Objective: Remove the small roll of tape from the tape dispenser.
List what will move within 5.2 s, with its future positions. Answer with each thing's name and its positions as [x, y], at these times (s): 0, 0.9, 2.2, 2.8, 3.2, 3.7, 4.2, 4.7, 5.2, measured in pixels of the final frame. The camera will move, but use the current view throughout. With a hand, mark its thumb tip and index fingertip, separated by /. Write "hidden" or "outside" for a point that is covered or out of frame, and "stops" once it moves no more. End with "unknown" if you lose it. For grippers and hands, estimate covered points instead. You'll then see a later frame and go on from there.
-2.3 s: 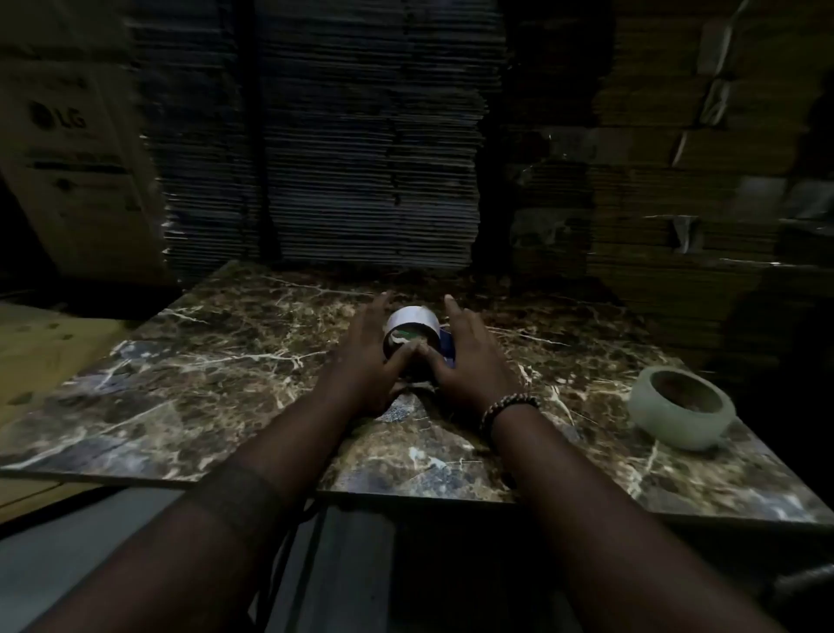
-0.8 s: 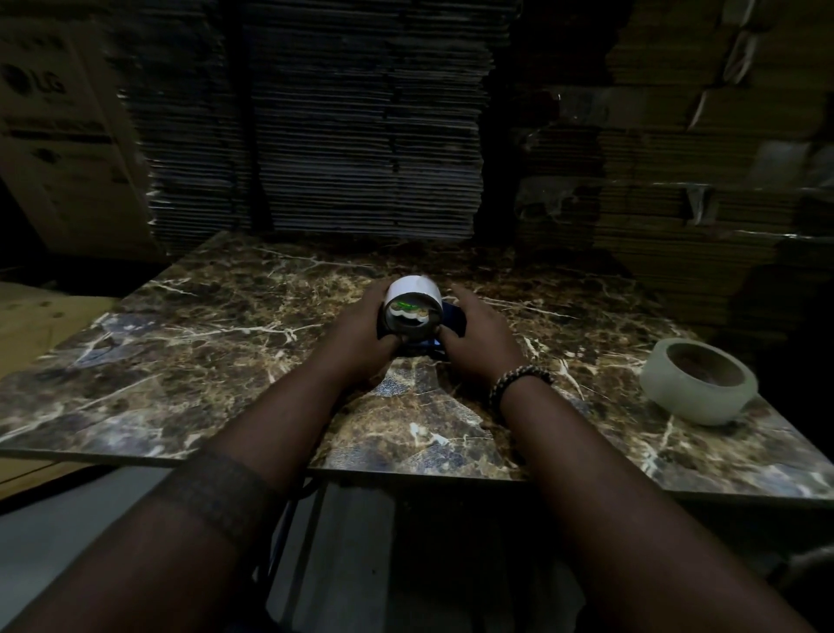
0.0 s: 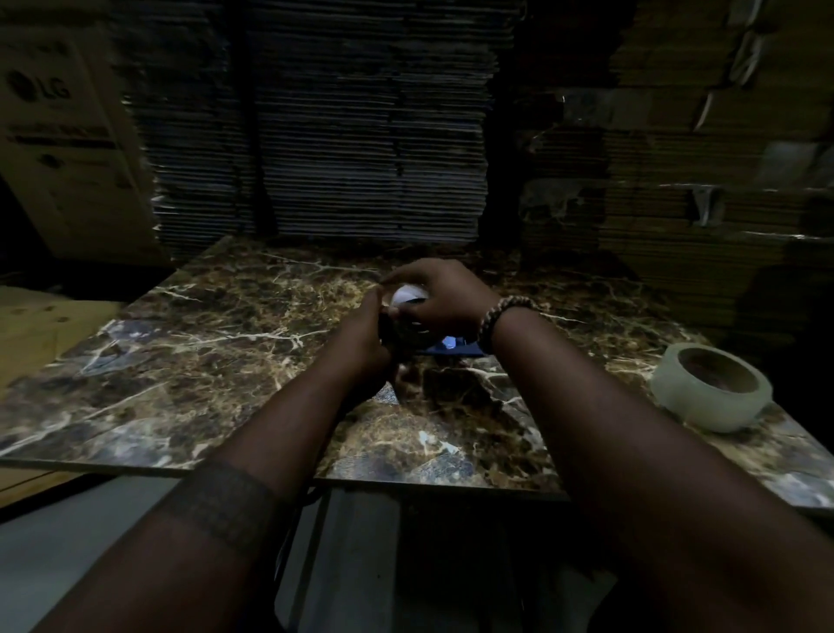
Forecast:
small white tape roll: [409, 307] [431, 298] [448, 298] [443, 299] [440, 299] [441, 299] [440, 300] [447, 300] [462, 300]
left hand: [407, 354]/[399, 287] [411, 350]/[385, 299] [420, 336]/[400, 294] [382, 334]/[396, 324] [385, 352]/[402, 340] [410, 337]/[412, 305] [418, 342]/[432, 303] stops
right hand: [393, 309]/[386, 276] [438, 297]/[430, 271] [481, 325]/[480, 293] [485, 328]/[481, 317] [474, 339]/[465, 311] [463, 317]/[462, 291] [445, 327]/[455, 265] [454, 327]/[458, 269] [469, 330]/[472, 273]

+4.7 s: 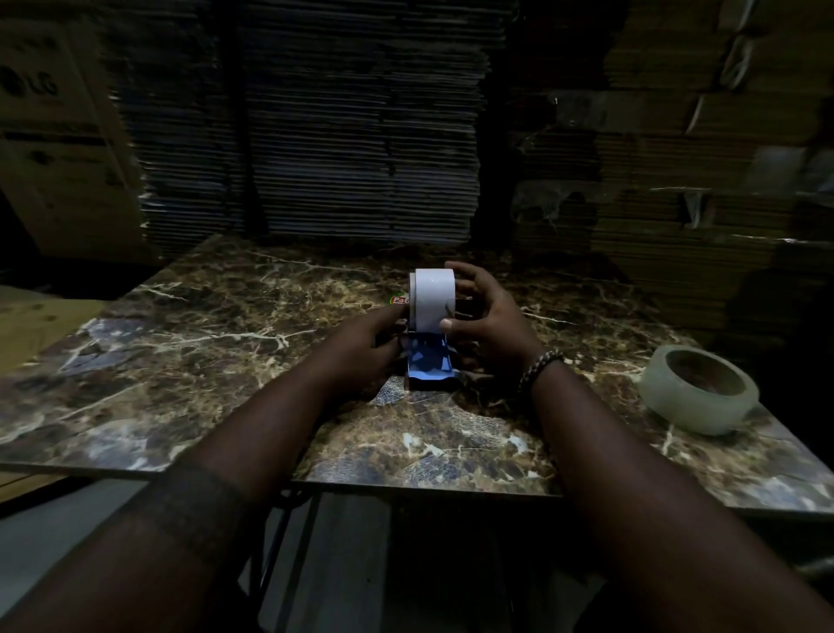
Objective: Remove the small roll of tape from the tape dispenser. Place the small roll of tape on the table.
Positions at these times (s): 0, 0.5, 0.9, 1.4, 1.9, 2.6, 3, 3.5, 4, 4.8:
small white tape roll: [435, 300] [451, 300] [468, 299] [487, 310] [506, 320] [521, 314] [521, 315] hidden hidden [550, 310]
blue tape dispenser: [427, 343] [428, 339] [429, 333] [430, 332] [431, 332] [431, 332] [431, 331] [456, 330] stops
left hand: [404, 338]/[417, 306] [403, 337]/[416, 305] [404, 338]/[421, 307] [402, 337]/[417, 307] [399, 337]/[414, 307] [394, 339]/[413, 308] [399, 336]/[411, 298] [438, 310]/[423, 246] [478, 303]/[461, 240] [712, 388]/[704, 309]
right hand: [441, 328]/[446, 270] [457, 331]/[460, 273] [473, 331]/[475, 271] [492, 326]/[496, 272] [508, 330]/[512, 277] [504, 316]/[512, 291] [503, 312]/[514, 293] [482, 311]/[496, 282] [492, 292]/[508, 271] [692, 369]/[721, 329]

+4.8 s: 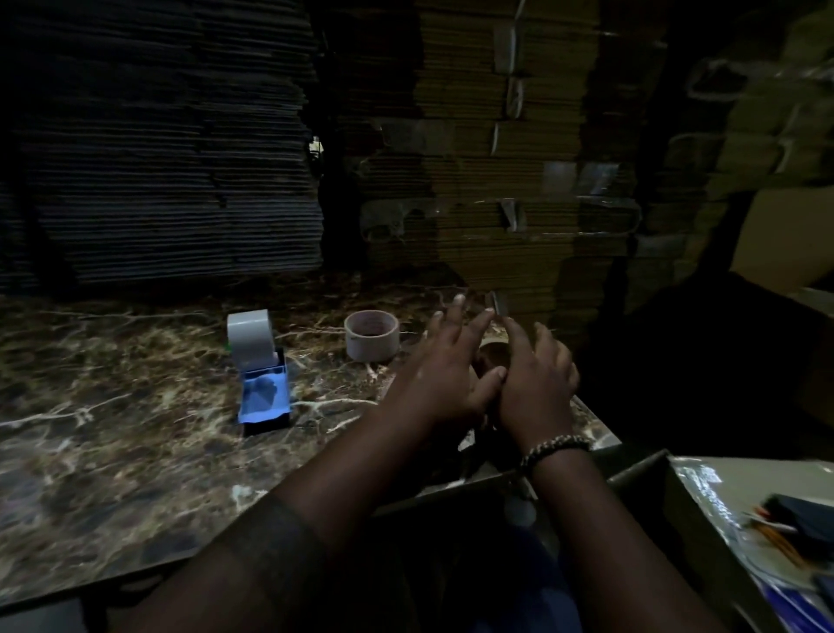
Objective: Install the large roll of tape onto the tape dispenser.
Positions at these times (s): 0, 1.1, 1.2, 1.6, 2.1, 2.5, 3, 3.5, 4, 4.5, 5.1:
blue tape dispenser: [261, 369] [261, 369] [261, 369] [261, 369] [261, 369] [223, 371] [236, 373] [227, 378] [228, 382] stops
large clear tape roll: [490, 364] [381, 316] [361, 309] [300, 287] [282, 313] [285, 320] [285, 328] [281, 333] [277, 340] stops
left hand: [501, 373]/[489, 308] [387, 331]/[381, 289] [366, 327]/[360, 278] [299, 316]/[273, 236] [258, 344]/[248, 255] [237, 339]/[220, 285] [249, 345]/[229, 305] [242, 358]/[228, 312] [236, 356]/[226, 316] [236, 357]/[229, 319] [240, 362]/[230, 321]
right hand: [493, 358]/[509, 320] [386, 336]/[392, 289] [363, 330]/[372, 282] [289, 320]/[319, 246] [277, 359]/[289, 269] [276, 363]/[291, 279] [282, 371]/[291, 287] [287, 375]/[289, 294] [284, 380]/[287, 299] [279, 385]/[287, 300] [288, 387]/[285, 306]

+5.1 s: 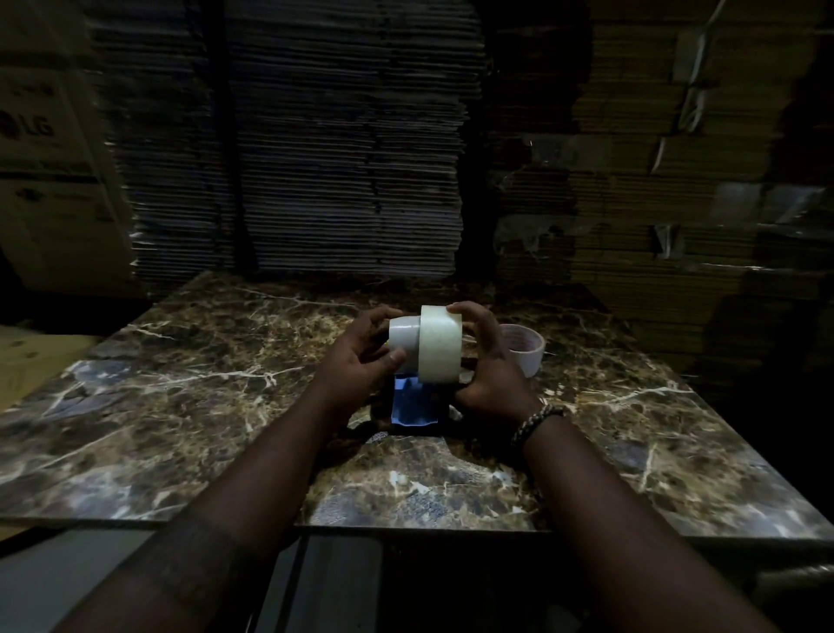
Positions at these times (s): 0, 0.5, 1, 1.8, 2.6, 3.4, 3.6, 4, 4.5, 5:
blue tape dispenser: [413, 380] [416, 387] [411, 393] [404, 398] [404, 398] [400, 386] [400, 385] [403, 380] stops
large clear tape roll: [440, 345] [435, 345] [421, 346] [413, 343] stops
left hand: [402, 356]/[398, 317] [404, 359]/[402, 314] [406, 343]/[405, 313] [430, 362]/[408, 309] [426, 358]/[407, 313] [394, 357]/[400, 315] [389, 353]/[398, 312] [377, 352]/[394, 310] stops
right hand: [438, 387]/[450, 310] [440, 387]/[448, 312] [420, 393]/[438, 316] [411, 372]/[428, 310] [407, 383]/[426, 308] [420, 375]/[447, 299] [426, 376]/[445, 311] [432, 375]/[440, 324] [440, 360]/[443, 327] [446, 345]/[446, 323]

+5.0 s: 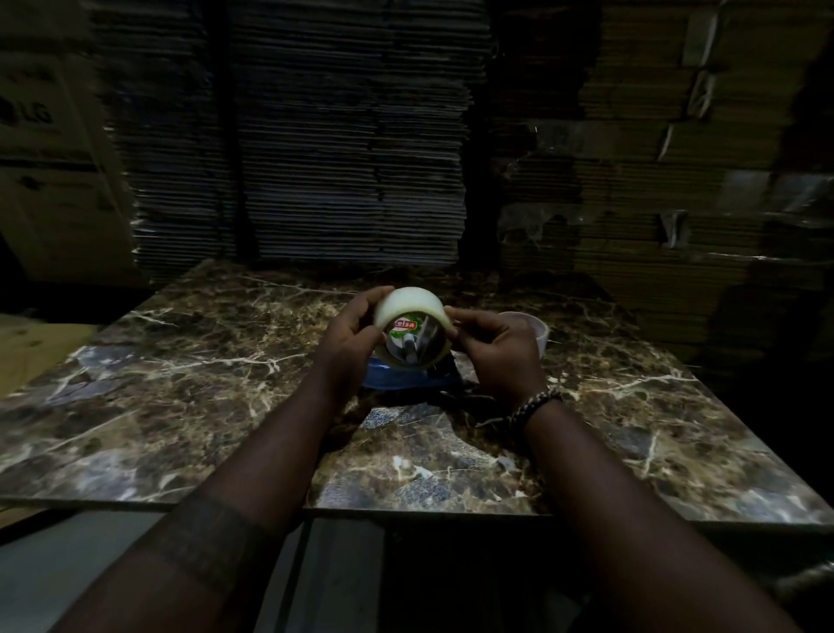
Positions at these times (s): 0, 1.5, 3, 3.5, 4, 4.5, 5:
left hand: [381, 337]/[394, 295] [398, 319]/[397, 291] [383, 342]/[392, 298] [390, 348]/[384, 293] [394, 352]/[384, 303] [395, 334]/[394, 280] [380, 340]/[388, 297]
right hand: [449, 331]/[449, 309] [467, 336]/[455, 327] [455, 338]/[452, 327] [467, 341]/[456, 332] [477, 356]/[463, 351] [481, 368]/[465, 361] [475, 364]/[461, 358]

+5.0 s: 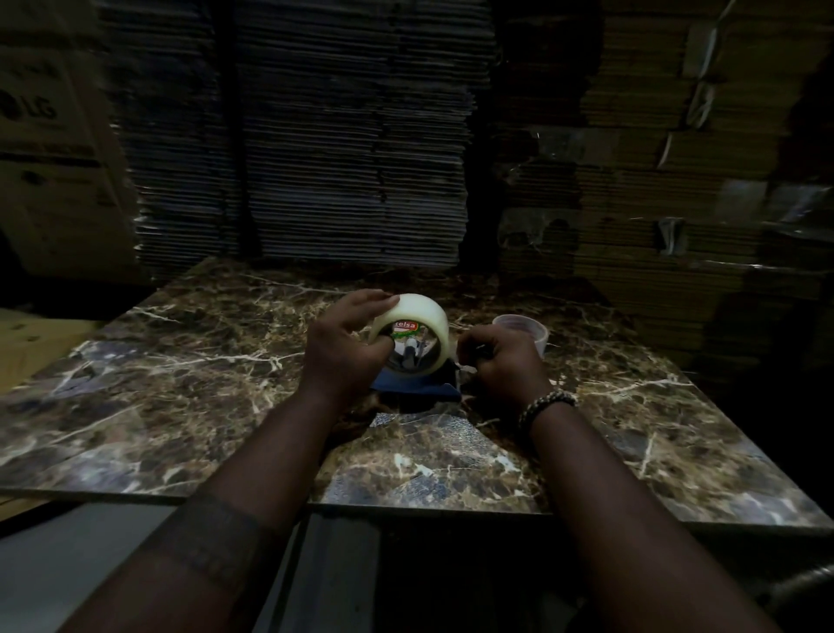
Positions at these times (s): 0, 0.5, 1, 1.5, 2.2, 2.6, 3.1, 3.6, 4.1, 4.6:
blue tape dispenser: [416, 373] [415, 372] [422, 374] [422, 375] [419, 375] [417, 370] [407, 364] stops
large clear tape roll: [410, 334] [401, 336] [408, 337] [407, 340] [395, 345] [391, 342] [380, 340] stops
left hand: [383, 340]/[392, 298] [380, 344]/[370, 336] [380, 357]/[407, 302] [380, 347]/[404, 300] [372, 340]/[377, 312] [371, 344]/[362, 319] [358, 344]/[356, 323] stops
right hand: [476, 365]/[462, 359] [472, 343]/[450, 332] [463, 351]/[456, 353] [476, 372]/[468, 372] [488, 376]/[477, 378] [489, 372]/[479, 377] [488, 373]/[478, 376] [482, 372]/[470, 375] [470, 373]/[464, 373] [451, 374]/[445, 368]

